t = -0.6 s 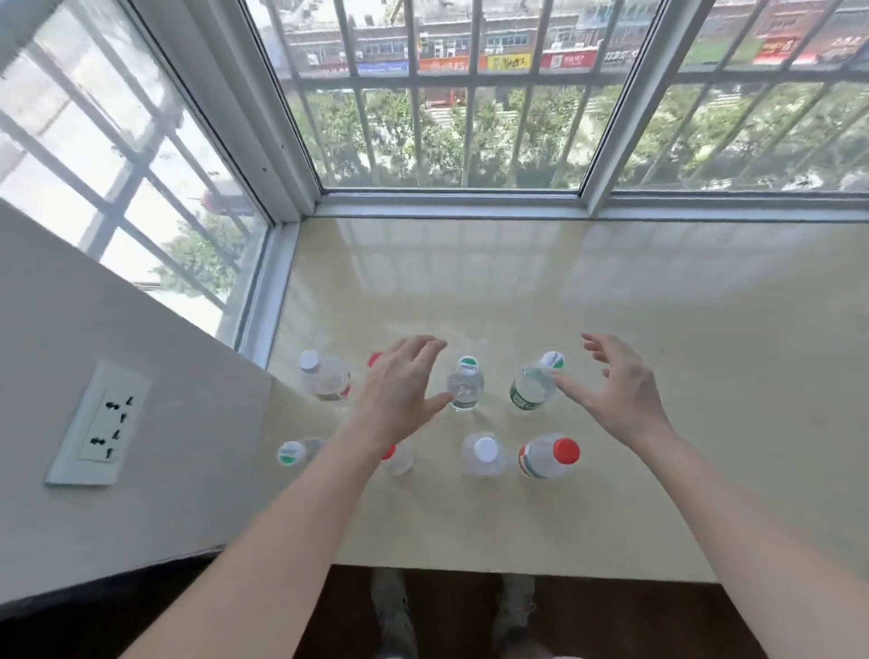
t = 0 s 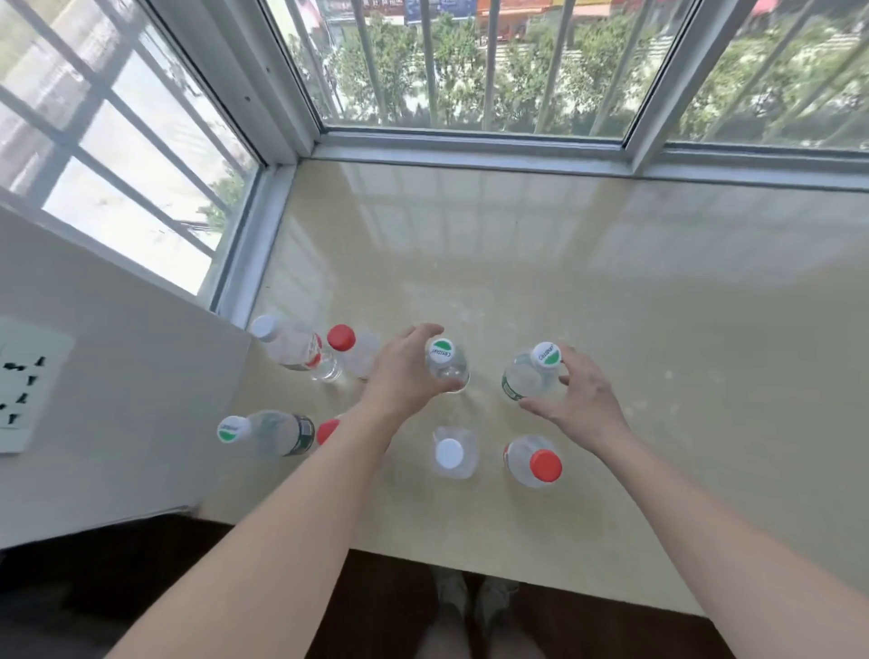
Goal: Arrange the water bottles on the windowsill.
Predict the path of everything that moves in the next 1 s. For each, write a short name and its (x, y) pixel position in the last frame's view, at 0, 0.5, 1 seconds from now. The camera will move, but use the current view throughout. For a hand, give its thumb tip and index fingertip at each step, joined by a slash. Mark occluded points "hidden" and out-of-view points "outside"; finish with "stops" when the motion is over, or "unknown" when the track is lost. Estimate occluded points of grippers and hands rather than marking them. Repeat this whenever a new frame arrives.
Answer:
left hand: (462, 383)/(441, 332) (466, 380)/(456, 339) (473, 384)/(462, 339)
right hand: (520, 407)/(543, 353) (519, 395)/(537, 361) (516, 404)/(533, 367)

